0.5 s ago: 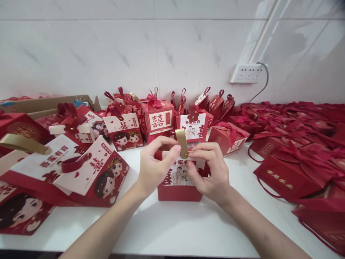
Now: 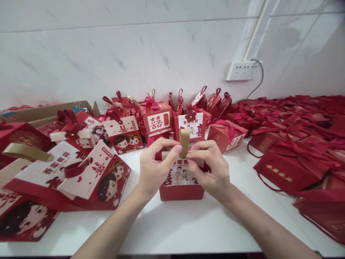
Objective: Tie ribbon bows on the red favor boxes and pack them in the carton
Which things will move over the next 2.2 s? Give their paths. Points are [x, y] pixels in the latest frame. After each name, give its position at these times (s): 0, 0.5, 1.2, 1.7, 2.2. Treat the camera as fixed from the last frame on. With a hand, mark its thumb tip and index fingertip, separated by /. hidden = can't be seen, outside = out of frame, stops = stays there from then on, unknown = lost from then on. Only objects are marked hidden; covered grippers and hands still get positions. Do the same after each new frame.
left hand: [179, 146]/[179, 147] [181, 155]/[180, 153] stops
right hand: [191, 158]/[188, 156] [190, 154]/[188, 156] [192, 158]/[188, 155] [192, 156]/[188, 155] [194, 159]/[190, 149]

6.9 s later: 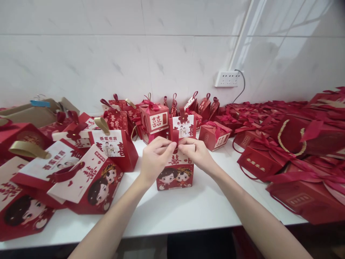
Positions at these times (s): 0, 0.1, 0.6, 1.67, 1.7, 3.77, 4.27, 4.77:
cartoon couple favor box with cream flap and red handle: [175, 170] [175, 171] [175, 171] [176, 170] [176, 170] hidden [121, 95] [126, 137]
left hand: [175, 144]/[174, 148] [173, 144]/[174, 149] [172, 143]/[172, 150] [172, 149]/[172, 149] [172, 149]/[172, 149] [165, 141]/[173, 149] [179, 170]/[181, 171] unknown

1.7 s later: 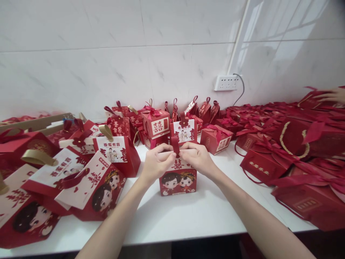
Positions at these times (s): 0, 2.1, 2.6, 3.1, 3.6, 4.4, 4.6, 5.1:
cartoon couple favor box with cream flap and red handle: [178, 175] hidden [123, 104] [128, 142] [130, 139] stops
red favor box with white flap, window and red handle: [184, 132] [184, 132] [184, 132] [184, 132] [185, 137] [187, 147] [189, 150] [190, 145]
left hand: [174, 153]/[173, 154] [167, 146]/[175, 154] [182, 174]/[183, 176] unknown

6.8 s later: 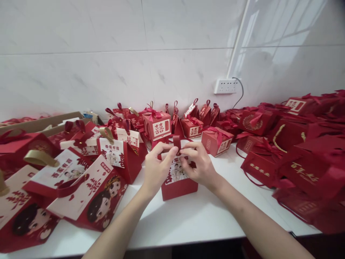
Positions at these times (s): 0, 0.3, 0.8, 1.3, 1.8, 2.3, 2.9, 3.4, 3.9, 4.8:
red favor box with white flap, window and red handle: [179, 176] [178, 176] [179, 176] [179, 176] [179, 177] [178, 178] [178, 164] [189, 138] [192, 130] [192, 130]
dark red triangular favor box with gold lettering: [177, 126] [177, 126] [177, 126] [177, 126] [177, 126] [177, 126] [177, 126] [177, 126] [173, 127] [208, 81]
left hand: [175, 148]/[175, 151] [175, 148]/[176, 152] [175, 149]/[175, 153] [175, 154]/[176, 152] [173, 154]/[175, 154] [174, 154]/[175, 155] [166, 152]/[165, 140] [184, 173]/[192, 167] [184, 177]/[191, 175] [165, 154]/[168, 152]
right hand: [183, 158]/[180, 154] [184, 156]/[181, 156] [182, 154]/[183, 149] [181, 154]/[180, 154] [181, 154]/[181, 157] [183, 154]/[181, 158] [189, 164]/[183, 158] [191, 149]/[197, 143] [175, 113]/[178, 114] [247, 77]/[243, 83]

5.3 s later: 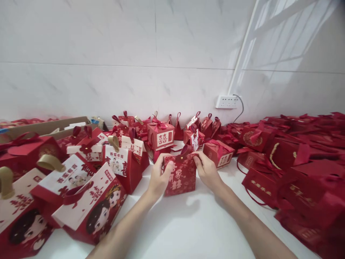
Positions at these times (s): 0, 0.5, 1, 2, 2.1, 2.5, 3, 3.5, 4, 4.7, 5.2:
red favor box with white flap, window and red handle: [195, 141] [195, 141] [195, 141] [195, 141] [195, 141] [195, 141] [195, 141] [195, 141] [195, 141] [181, 155] [185, 148]
dark red triangular favor box with gold lettering: [180, 173] [186, 182] [185, 188] [185, 190] [186, 190] [185, 190] [185, 190] [187, 176] [196, 100] [183, 133] [183, 133]
left hand: [173, 161]/[174, 158] [186, 180]/[190, 165] [180, 164]/[181, 161] [178, 166]/[180, 168] [179, 167]/[180, 168] [182, 166]/[181, 158] [181, 165]/[180, 168] [176, 168]/[172, 154] [182, 178]/[188, 172] [183, 180]/[189, 178] [183, 179]/[189, 180]
right hand: [195, 157]/[191, 157] [186, 173]/[188, 153] [191, 162]/[189, 161] [188, 167]/[186, 167] [188, 168]/[186, 167] [189, 169]/[187, 169] [189, 169]/[189, 171] [198, 167]/[194, 163] [209, 94]/[213, 90] [184, 141]/[193, 130] [188, 155]/[192, 146]

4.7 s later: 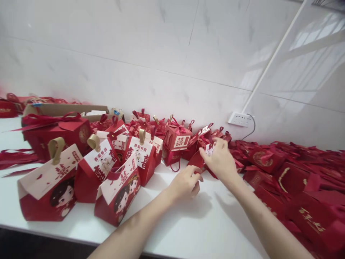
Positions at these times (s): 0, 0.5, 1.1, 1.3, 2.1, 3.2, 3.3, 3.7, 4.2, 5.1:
red favor box with white flap, window and red handle: [202, 158] [200, 153] [208, 150] stops
red favor box with ribbon bow and gold medallion: [315, 219] [315, 219] [315, 219] [315, 219] [315, 219] [195, 179] [196, 179] [196, 181] [199, 182] [202, 179]
left hand: [196, 182]/[202, 182] [195, 182]/[201, 184] [194, 180]/[199, 183] [195, 179]/[197, 182] [197, 180]/[199, 182] [190, 163]/[188, 161] [191, 164]/[187, 162] [193, 165]/[182, 170] [191, 162]/[181, 170] [191, 165]/[187, 174]
right hand: [201, 146]/[211, 138] [198, 161]/[202, 153] [201, 166]/[203, 158] [212, 161]/[209, 158] [312, 220]/[330, 212] [210, 161]/[213, 176] [207, 166]/[213, 180] [206, 170]/[213, 183] [208, 172]/[211, 178] [210, 189]/[205, 157]

